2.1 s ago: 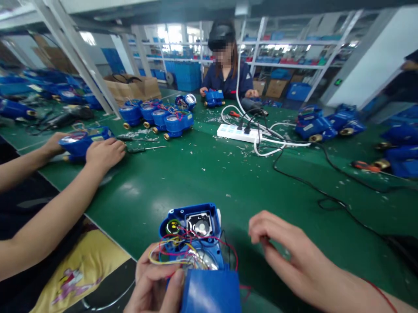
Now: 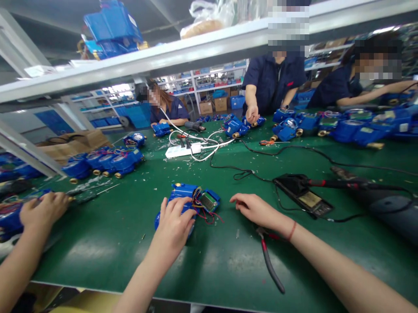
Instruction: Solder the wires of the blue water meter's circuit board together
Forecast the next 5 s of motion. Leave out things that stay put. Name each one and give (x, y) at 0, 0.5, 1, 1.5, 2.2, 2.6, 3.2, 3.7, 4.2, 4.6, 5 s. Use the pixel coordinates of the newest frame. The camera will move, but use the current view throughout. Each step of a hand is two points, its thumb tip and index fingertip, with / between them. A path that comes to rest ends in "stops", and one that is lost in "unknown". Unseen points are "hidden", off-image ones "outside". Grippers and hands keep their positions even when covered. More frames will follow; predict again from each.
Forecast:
blue water meter: (181, 207) (177, 210) (175, 212) (174, 212) (177, 209) (177, 206) (176, 206) (173, 209) (173, 209) (176, 209) (176, 208)
small black heat-shrink sleeve: hidden hidden hidden hidden hidden (223, 213) (211, 217) (208, 216) (210, 213) stops
left hand: (190, 217)/(197, 214) (190, 217)/(196, 217) (191, 218)/(197, 219) (191, 219)/(198, 217) (186, 223)/(193, 215) (189, 221)/(194, 216) (197, 209)/(200, 215) (198, 209)/(202, 213) stops
right hand: (239, 206)/(229, 204) (237, 188)/(238, 190) (244, 154)/(248, 154) unknown

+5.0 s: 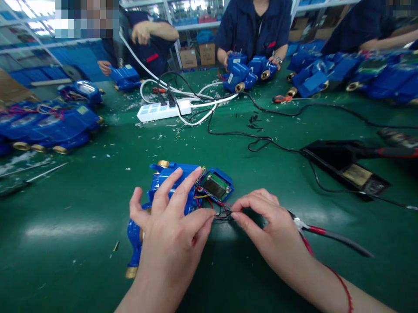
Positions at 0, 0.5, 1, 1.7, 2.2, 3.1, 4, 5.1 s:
right hand: (234, 212)/(234, 217) (232, 213)/(233, 218) (233, 214)/(233, 219) (233, 214)/(233, 219) (234, 213)/(231, 220) (234, 213)/(231, 220) (233, 211)/(229, 217) (229, 212)/(224, 217)

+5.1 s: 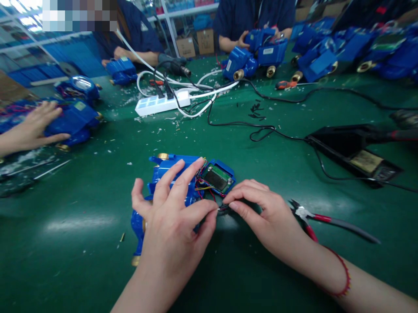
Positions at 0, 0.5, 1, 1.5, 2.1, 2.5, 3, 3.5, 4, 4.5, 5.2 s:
right hand: (231, 202)/(225, 207) (230, 202)/(225, 208) (230, 204)/(224, 210) (229, 207)/(224, 212) (229, 208)/(229, 214) (229, 208)/(229, 214) (229, 208)/(229, 215) (229, 209)/(228, 215) (228, 208)/(227, 214) (228, 208)/(225, 212) (226, 205)/(224, 210)

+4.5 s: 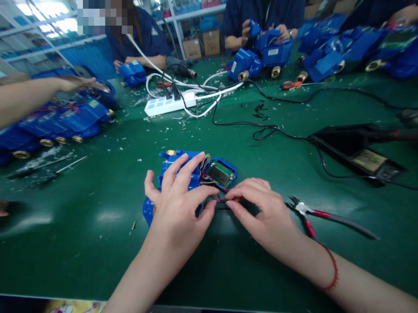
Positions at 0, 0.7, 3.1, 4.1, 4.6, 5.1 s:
left hand: (209, 193)/(217, 195) (208, 194)/(215, 200) (218, 184)/(218, 188) (214, 193)/(218, 201) (201, 188)/(218, 190) (198, 196)/(208, 192)
right hand: (230, 200)/(228, 204) (229, 198)/(227, 202) (225, 194)/(221, 200) (227, 200)/(225, 202) (224, 199)/(223, 203) (217, 198)/(218, 202)

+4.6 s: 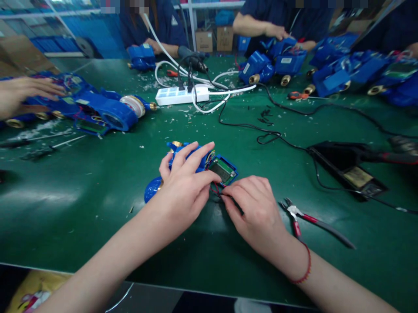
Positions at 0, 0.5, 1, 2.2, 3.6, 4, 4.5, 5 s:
blue water meter: (179, 174) (178, 176) (178, 180) (178, 176) (180, 181) (176, 177) (180, 179) (184, 183)
left hand: (205, 181)/(219, 185) (201, 188)/(209, 186) (205, 180)/(211, 185) (212, 185)/(217, 190) (208, 190)/(217, 189) (205, 187)/(207, 192) (203, 190)/(202, 196) (214, 196)/(217, 184)
right hand: (225, 194)/(223, 198) (218, 193)/(218, 196) (222, 189)/(221, 194) (226, 190)/(226, 194) (250, 200)/(241, 196) (239, 211)/(239, 217) (246, 203)/(233, 211) (246, 206)/(237, 215)

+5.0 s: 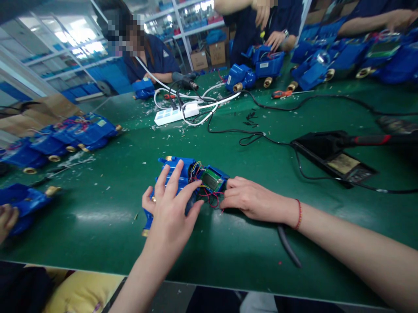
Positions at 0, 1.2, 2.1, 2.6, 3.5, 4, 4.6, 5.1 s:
blue water meter: (172, 189) (170, 195) (167, 189) (166, 188) (165, 184) (165, 182) (178, 189) (180, 203)
display circuit board in blue frame: (214, 180) (214, 180) (205, 168) (205, 170) (199, 168) (203, 168) (211, 177) (219, 192)
left hand: (196, 197)/(199, 187) (213, 217)/(216, 225) (198, 200)/(201, 204) (201, 203)/(205, 204) (191, 189)/(197, 192) (192, 189)/(199, 190) (184, 202)/(167, 162) (194, 223)/(173, 179)
right hand: (229, 204)/(222, 213) (222, 210)/(222, 213) (212, 175)/(203, 171) (227, 180)/(215, 184) (203, 180)/(204, 183) (205, 170)/(208, 160) (216, 181)/(207, 170) (226, 204)/(217, 183)

